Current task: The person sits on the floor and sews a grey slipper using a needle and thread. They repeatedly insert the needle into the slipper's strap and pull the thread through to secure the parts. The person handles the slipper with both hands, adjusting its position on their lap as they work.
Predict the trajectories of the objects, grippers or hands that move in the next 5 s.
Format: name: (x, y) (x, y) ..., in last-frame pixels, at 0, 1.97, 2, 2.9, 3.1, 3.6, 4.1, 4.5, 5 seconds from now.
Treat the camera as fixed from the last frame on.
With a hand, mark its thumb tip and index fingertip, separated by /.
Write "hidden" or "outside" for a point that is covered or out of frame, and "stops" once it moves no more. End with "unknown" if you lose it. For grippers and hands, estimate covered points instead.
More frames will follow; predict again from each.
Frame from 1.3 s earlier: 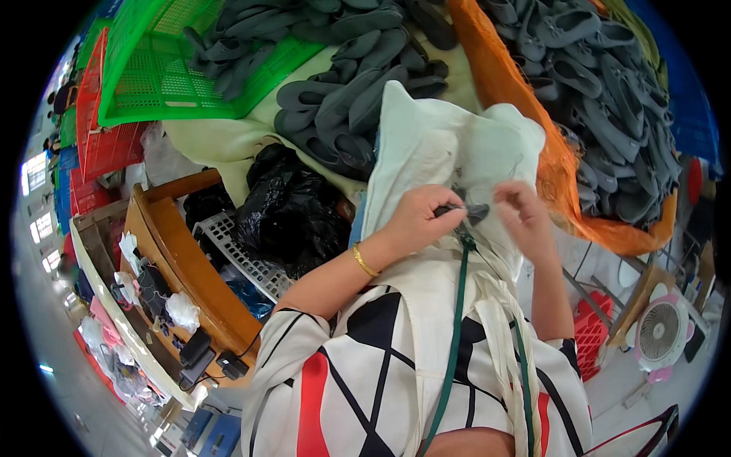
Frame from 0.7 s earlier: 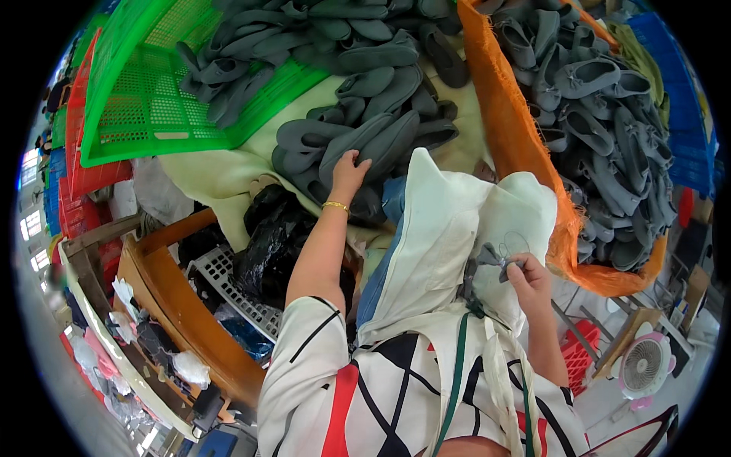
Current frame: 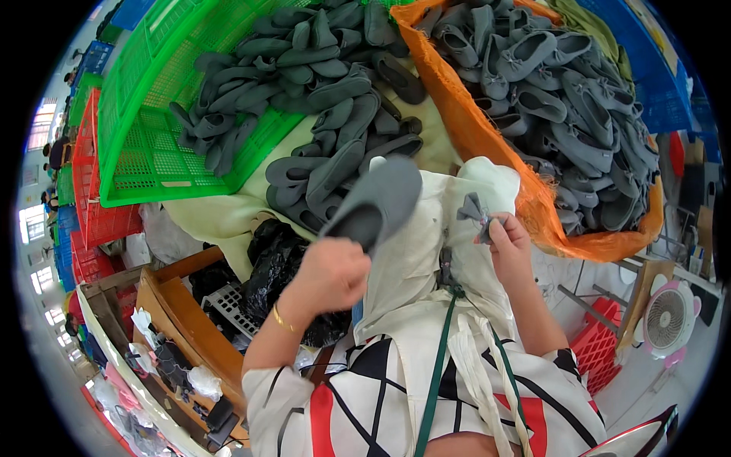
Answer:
grey slipper: (372, 208) (397, 263) (397, 264) (393, 260) (393, 261) (394, 253) (459, 261) (452, 261) (448, 259)
grey fabric bow: (476, 216) (398, 267) (398, 267) (400, 263) (401, 262) (400, 256) (447, 258) (427, 268) (426, 271)
sewing needle with thread: (485, 225) (417, 256) (417, 257) (413, 251) (418, 235) (447, 222) (543, 229) (512, 234) (436, 279)
left hand: (360, 275)/(350, 274) (403, 254)/(405, 253) (403, 255)/(405, 253) (409, 253)/(412, 248) (411, 256)/(415, 251) (415, 253)/(418, 257) (453, 268)/(443, 257) (431, 281)/(428, 276) (420, 271)/(430, 272)
right hand: (490, 226)/(483, 223) (428, 263)/(422, 256) (428, 263)/(422, 257) (420, 253)/(419, 251) (424, 242)/(427, 237) (454, 217)/(450, 220) (551, 224)/(550, 223) (521, 230)/(519, 226) (450, 286)/(444, 279)

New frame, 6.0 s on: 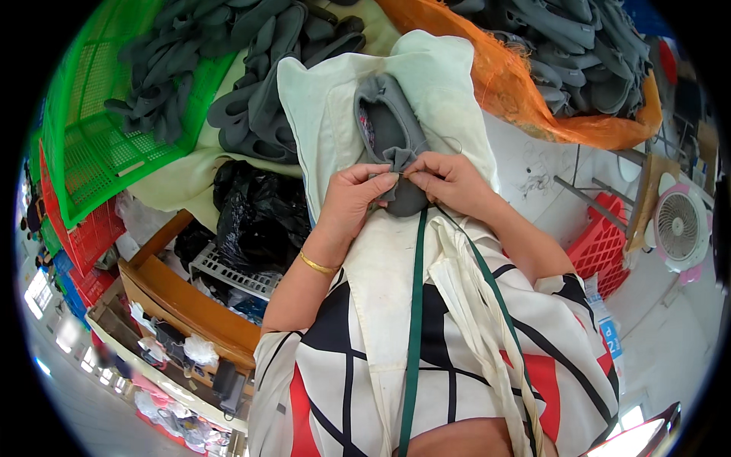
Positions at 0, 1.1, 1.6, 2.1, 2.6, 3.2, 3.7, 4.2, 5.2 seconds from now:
grey slipper: (389, 142) (390, 142) (389, 143) (387, 139) (391, 146) (387, 148) (378, 152) stops
grey fabric bow: (396, 169) (406, 168) (408, 166) (399, 176) (408, 184) (400, 188) (391, 198) stops
sewing needle with thread: (402, 174) (411, 174) (404, 168) (393, 177) (440, 141) (446, 111) (391, 183) (388, 186) (384, 187)
left hand: (388, 175)/(390, 168) (400, 175)/(401, 167) (407, 177)/(407, 172) (405, 184)/(403, 171) (405, 190)/(405, 180) (387, 196)/(391, 185) (372, 211)/(382, 200) (372, 210)/(383, 198) (377, 207)/(383, 199)
right hand: (414, 178)/(408, 179) (416, 176)/(413, 179) (406, 164)/(403, 150) (405, 180)/(406, 174) (446, 140)/(443, 156) (454, 128)/(446, 123) (403, 183)/(400, 182) (404, 188)/(397, 185) (397, 187)/(391, 184)

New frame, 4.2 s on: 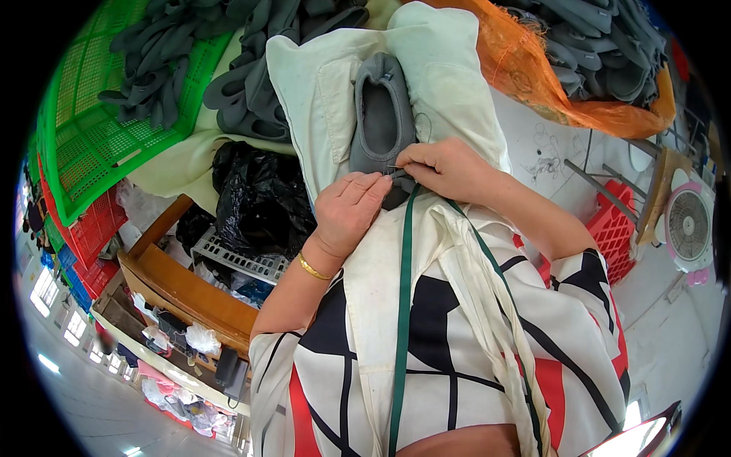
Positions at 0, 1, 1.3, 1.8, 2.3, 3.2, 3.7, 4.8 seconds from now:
sewing needle with thread: (393, 167) (389, 167) (390, 165) (390, 165) (386, 161) (369, 114) (408, 91) (392, 172)
left hand: (377, 193)/(388, 180) (382, 189)/(388, 181) (383, 188)/(386, 180) (384, 187)/(384, 179) (384, 186)/(386, 178) (376, 185)/(380, 176) (383, 178)/(383, 169) (376, 182)/(378, 175)
right hand: (411, 169)/(404, 166) (403, 168)/(397, 164) (405, 166)/(401, 162) (402, 164)/(398, 161) (392, 163)/(395, 157) (375, 111)/(376, 123) (427, 92)/(418, 92) (409, 180)/(403, 173)

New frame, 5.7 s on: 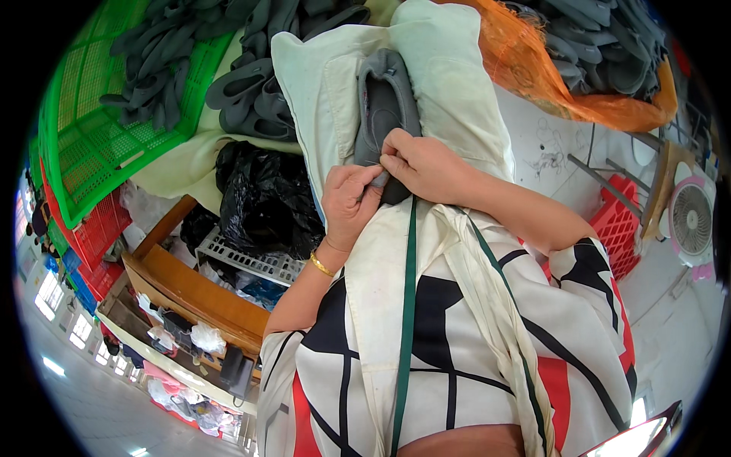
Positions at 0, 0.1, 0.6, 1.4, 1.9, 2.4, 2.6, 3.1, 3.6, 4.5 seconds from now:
grey slipper: (387, 120) (387, 119) (387, 110) (390, 126) (387, 117) (377, 127) (382, 126) (330, 105) (350, 137) (339, 125)
grey fabric bow: (383, 175) (383, 174) (388, 171) (395, 167) (392, 170) (390, 164) (388, 162) (308, 146) (310, 108) (326, 106)
sewing needle with thread: (380, 160) (379, 157) (356, 152) (467, 25) (376, 146) (374, 102) (380, 99) (429, 66) (456, 78) (327, 99)
left hand: (379, 184)/(378, 170) (381, 184)/(380, 170) (374, 183)/(378, 170) (385, 181)/(385, 168) (381, 176)/(383, 164) (384, 172)/(381, 166) (383, 177)/(364, 165) (281, 151)/(274, 132) (292, 75)/(283, 70) (325, 118)/(313, 112)
right hand: (385, 159)/(392, 152) (383, 159)/(390, 153) (367, 153)/(371, 151) (528, 1)/(519, 7) (405, 158)/(396, 154) (379, 118)/(391, 117) (382, 118)/(395, 116) (430, 69)/(441, 69) (461, 83)/(464, 79) (342, 105)/(329, 93)

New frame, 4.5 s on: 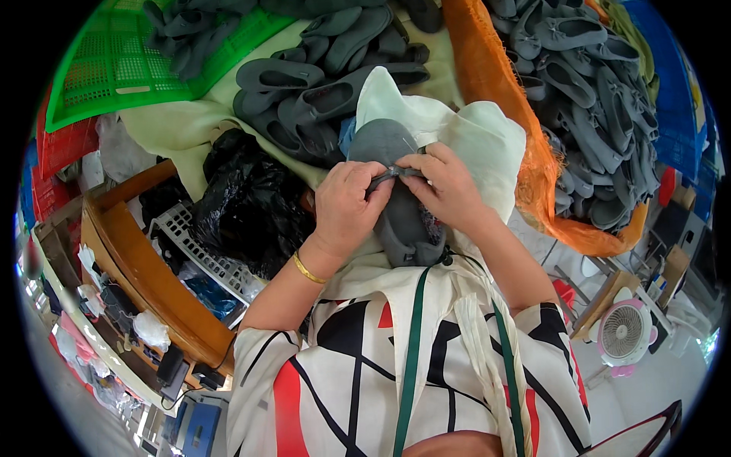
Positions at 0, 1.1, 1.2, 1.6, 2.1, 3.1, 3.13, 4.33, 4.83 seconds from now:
grey fabric bow: (394, 173) (386, 159) (383, 159) (390, 163) (401, 159) (378, 160) stops
sewing needle with thread: (397, 167) (451, 142) (469, 155) (456, 187) (507, 228) (395, 173) (395, 173) (393, 166) (395, 159)
left hand: (386, 182)/(381, 173) (381, 153)/(372, 162) (378, 151)/(370, 159) (379, 160)/(373, 154) (413, 173)/(384, 158) (381, 155)/(374, 158) (381, 155)/(375, 159) (382, 149)/(380, 160) (380, 149)/(381, 158)
right hand: (407, 179)/(404, 164) (464, 137)/(454, 166) (478, 153)/(472, 185) (493, 175)/(479, 192) (517, 218)/(511, 214) (407, 187)/(404, 182) (407, 186)/(404, 182) (404, 176)/(406, 171) (402, 161)/(409, 158)

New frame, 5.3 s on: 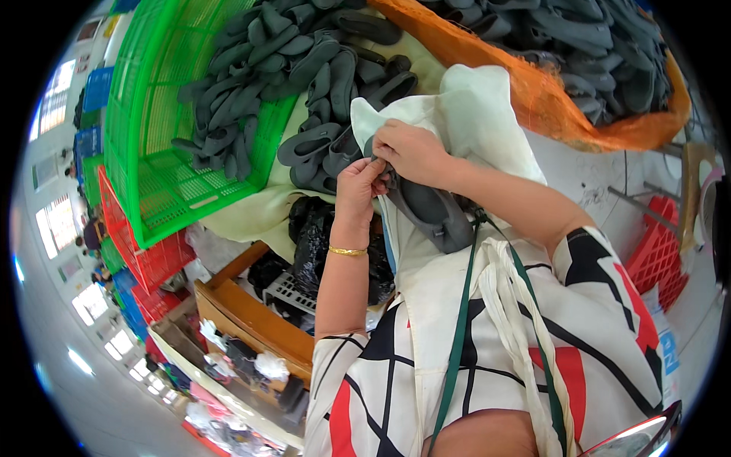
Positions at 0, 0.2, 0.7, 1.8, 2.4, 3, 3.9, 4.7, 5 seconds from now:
grey slipper: (423, 198) (422, 197) (417, 192) (415, 194) (439, 228) (452, 224) (449, 227) (456, 222) (455, 224)
grey fabric bow: (386, 174) (385, 171) (384, 166) hidden hidden (455, 189) (456, 191) (459, 182) (457, 180)
sewing needle with thread: (373, 146) (373, 115) (453, 65) hidden hidden (542, 169) (461, 188) (572, 152) (654, 213)
left hand: (380, 159)/(383, 164) (381, 158)/(382, 165) (382, 157)/(382, 164) (393, 159)/(394, 134) (447, 191)/(456, 175) (451, 199)/(449, 204) (454, 191)/(454, 195) (462, 194)/(446, 192) (461, 180)/(448, 168)
right hand: (379, 148)/(383, 144) (373, 119)/(375, 130) (458, 83)/(451, 74) (417, 106)/(426, 137) (482, 177)/(478, 189) (537, 175)/(532, 170) (466, 181)/(465, 181) (581, 146)/(577, 147) (665, 226)/(656, 218)

